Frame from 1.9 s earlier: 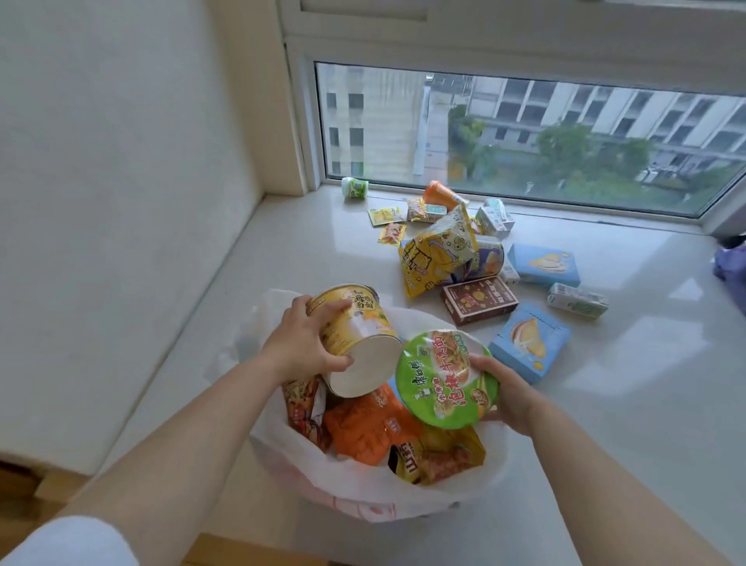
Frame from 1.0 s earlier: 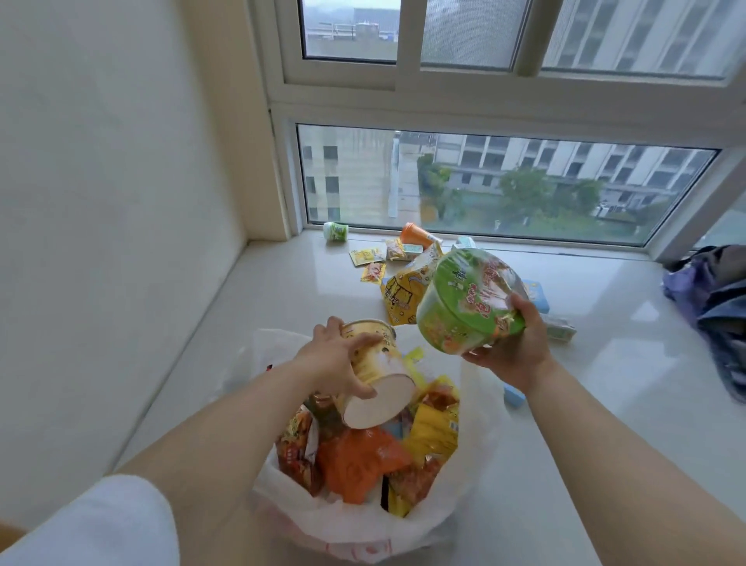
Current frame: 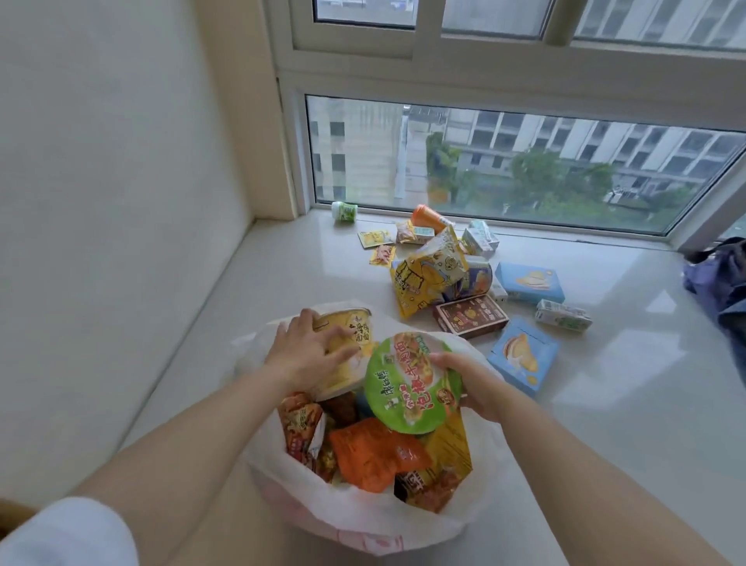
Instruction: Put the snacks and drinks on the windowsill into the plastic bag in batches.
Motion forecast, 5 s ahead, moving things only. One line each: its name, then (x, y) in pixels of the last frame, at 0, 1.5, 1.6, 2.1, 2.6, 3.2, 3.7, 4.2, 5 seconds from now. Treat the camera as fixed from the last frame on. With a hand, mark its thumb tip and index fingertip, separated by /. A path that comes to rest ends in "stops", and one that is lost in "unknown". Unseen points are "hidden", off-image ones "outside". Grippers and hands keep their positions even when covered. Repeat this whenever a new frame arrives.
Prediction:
yellow instant noodle cup: (343, 350) (311, 338) (320, 336) (316, 325) stops
green instant noodle cup: (413, 382) (418, 430) (418, 430) (424, 439) (409, 432) (325, 430) (342, 418) stops
white plastic bag: (373, 438) (354, 410) (364, 416) (369, 417) (365, 424) (379, 423) (366, 427) (363, 410) (355, 422)
left hand: (357, 344)/(350, 329) (270, 285)/(269, 309) (274, 308)/(268, 314) (280, 472)/(275, 478) (235, 473)/(241, 473) (265, 421)/(283, 428) (320, 384)/(307, 344) (382, 371)/(375, 373) (471, 310)/(453, 304)
right hand: (426, 358)/(426, 363) (320, 347)/(319, 318) (351, 351)/(349, 333) (419, 442)/(408, 377) (408, 414)/(401, 380) (316, 416)/(336, 375) (435, 405)/(471, 366) (499, 358)/(498, 362) (536, 364)/(547, 372)

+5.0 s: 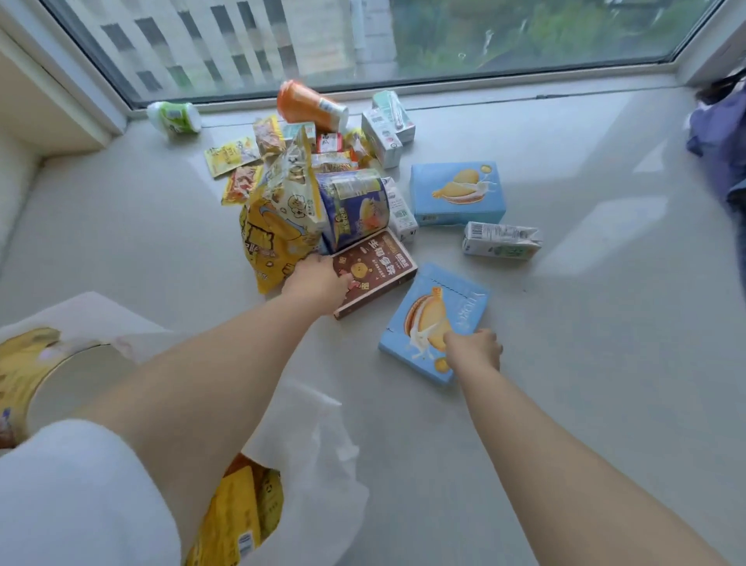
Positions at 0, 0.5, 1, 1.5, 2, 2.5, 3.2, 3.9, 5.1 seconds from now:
white plastic bag: (221, 443) (221, 443) (221, 443) (221, 443) (221, 443) (221, 443) (221, 444) (224, 446) (242, 446)
brown box with bear picture: (368, 270) (369, 292) (361, 318) (109, 337) outside outside (111, 510) outside outside
light blue biscuit box: (435, 321) (428, 318) (440, 328) (321, 325) (162, 465) (210, 439) (255, 488) (214, 446) (195, 437)
yellow popcorn bag: (283, 212) (283, 212) (283, 212) (283, 212) (283, 212) (283, 212) (283, 212) (283, 212) (295, 201)
left hand: (351, 272)/(330, 261) (368, 299)/(325, 284) (365, 299)/(341, 309) (111, 321)/(75, 306) outside outside (91, 499)/(79, 428) (185, 519)/(200, 513) (319, 244)/(286, 164)
right hand: (450, 337)/(471, 338) (427, 313)/(446, 335) (441, 332)/(462, 336) (293, 362)/(354, 344) (142, 503)/(182, 472) (147, 478)/(201, 417) (333, 461)/(343, 458) (338, 456)/(336, 501) (331, 205)/(359, 167)

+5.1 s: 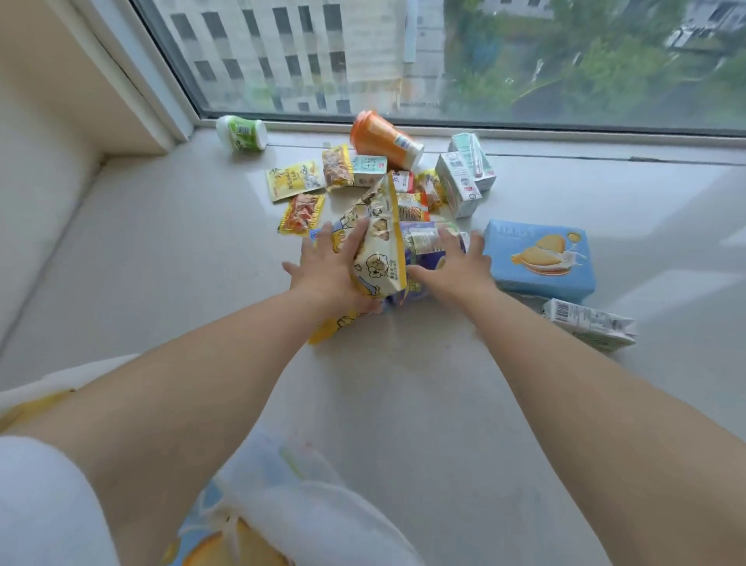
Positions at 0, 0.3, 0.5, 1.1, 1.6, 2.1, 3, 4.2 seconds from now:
white plastic bag: (256, 496) (256, 496) (256, 496) (256, 496) (256, 496) (256, 496) (256, 503) (202, 559)
yellow popcorn bag: (367, 254) (359, 246) (350, 241) hidden hidden hidden hidden hidden
dark blue instant noodle cup: (429, 254) (423, 244) (418, 247) (328, 392) outside outside outside outside
left hand: (388, 307)/(364, 214) (366, 267)/(342, 213) (355, 254)/(334, 201) (99, 402)/outside outside outside outside outside
right hand: (407, 265)/(441, 224) (388, 265)/(437, 217) (405, 260)/(458, 224) (318, 459)/(389, 297) outside/(221, 557) outside/(329, 456) outside/(30, 533) outside

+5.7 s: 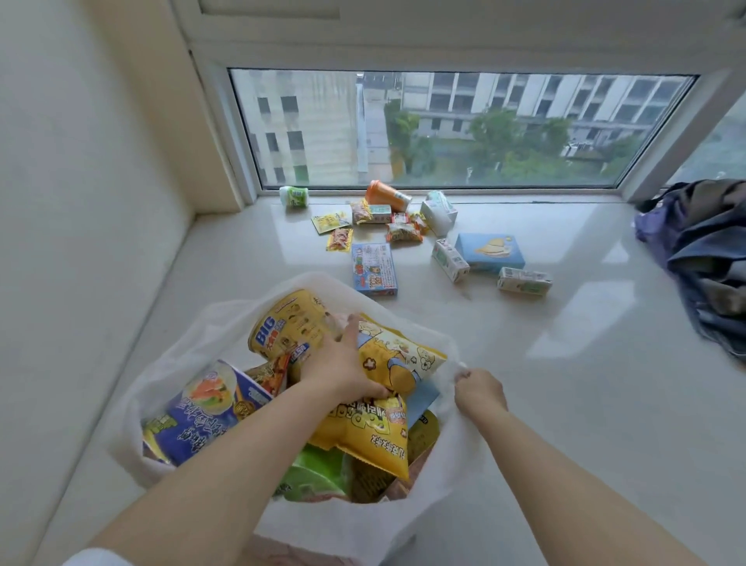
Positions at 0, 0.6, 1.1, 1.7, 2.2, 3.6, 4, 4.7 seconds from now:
white plastic bag: (303, 426) (321, 417) (317, 410) (315, 410) (353, 401) stops
yellow popcorn bag: (375, 393) (398, 354) (393, 369) (398, 385) (387, 369) stops
bunch of small yellow snack packets: (335, 228) (335, 228) (335, 228) (335, 228) (335, 228) (338, 218) (343, 226) (352, 211)
left hand: (386, 392)/(357, 310) (373, 358)/(401, 305) (432, 362)/(425, 307) (438, 350)/(437, 338) (353, 222)/(355, 226) (339, 227)/(326, 208) (351, 229)/(335, 223) (352, 197)/(343, 207)
right hand: (465, 377)/(455, 387) (488, 304)/(478, 319) (489, 301)/(481, 315) (487, 278)/(483, 289) (406, 240)/(408, 243) (389, 239)/(404, 236) (392, 242)/(408, 238) (406, 208)/(421, 217)

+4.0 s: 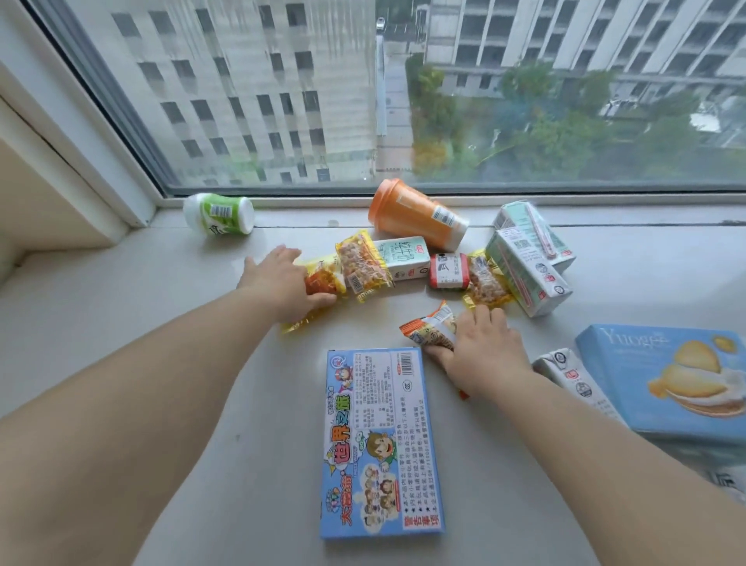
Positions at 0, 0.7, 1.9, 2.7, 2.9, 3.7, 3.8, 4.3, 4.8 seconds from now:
bunch of small yellow snack packets: (319, 280) (336, 256) (395, 312) (469, 364) (492, 390) (530, 413) hidden hidden hidden
bunch of orange and white snack packets: (434, 331) (469, 282) (438, 342) (513, 393) (523, 426) outside hidden hidden hidden
flat blue cartoon box: (380, 441) (380, 441) (380, 441) (421, 490) (366, 518) stops
white and green milk carton: (400, 259) (400, 259) (415, 277) (384, 293) stops
left hand: (333, 294)/(304, 271) (332, 228)/(314, 245) (388, 289)/(368, 290) (474, 361)/(454, 345) (490, 387)/(464, 345) (502, 380)/(419, 333) unknown
right hand: (425, 337)/(460, 318) (463, 258)/(495, 270) (426, 369)/(450, 320) (492, 415)/(530, 377) (515, 449)/(553, 400) outside unknown

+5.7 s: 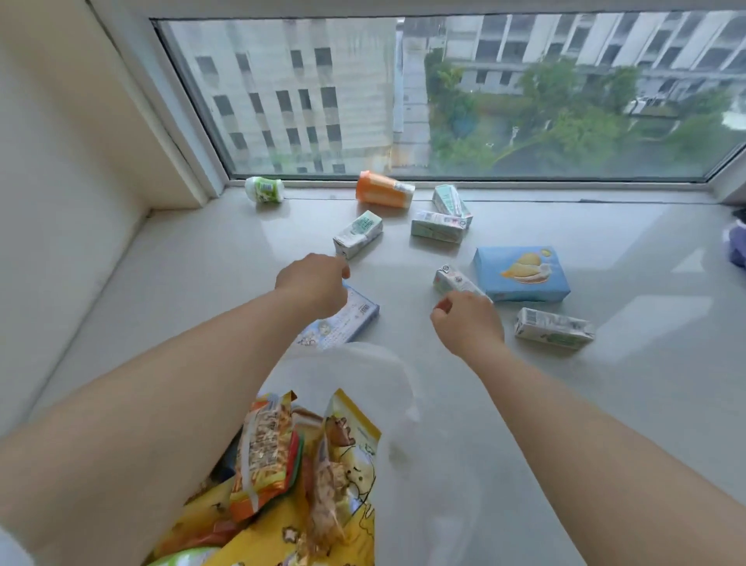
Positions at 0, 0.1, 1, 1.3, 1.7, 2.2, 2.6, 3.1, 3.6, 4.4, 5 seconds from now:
white plastic bag: (326, 473) (326, 473) (326, 473) (326, 473) (326, 473) (326, 473) (326, 473) (294, 492) (286, 478) (303, 474) (301, 476)
flat blue cartoon box: (339, 319) (339, 319) (340, 326) (365, 302) (323, 262) hidden outside hidden hidden hidden hidden
white and green milk carton: (460, 284) (460, 284) (436, 310) (445, 312) (426, 285) (308, 379) (308, 426) (228, 449) (57, 523) outside outside
left hand: (332, 284)/(345, 269) (341, 300)/(342, 285) (362, 347)/(343, 293) (386, 324)/(363, 265) (363, 264)/(303, 188) (183, 488)/(158, 358) (230, 537)/(233, 432) (127, 435)/(125, 398) outside outside outside
right hand: (443, 307)/(436, 312) (447, 310)/(443, 315) (439, 325)/(455, 308) (442, 312)/(462, 315) (422, 291)/(443, 284) (306, 391)/(340, 370) (301, 439)/(343, 408) (226, 460)/(266, 430) (60, 510)/(90, 457) outside (8, 548)/(54, 503)

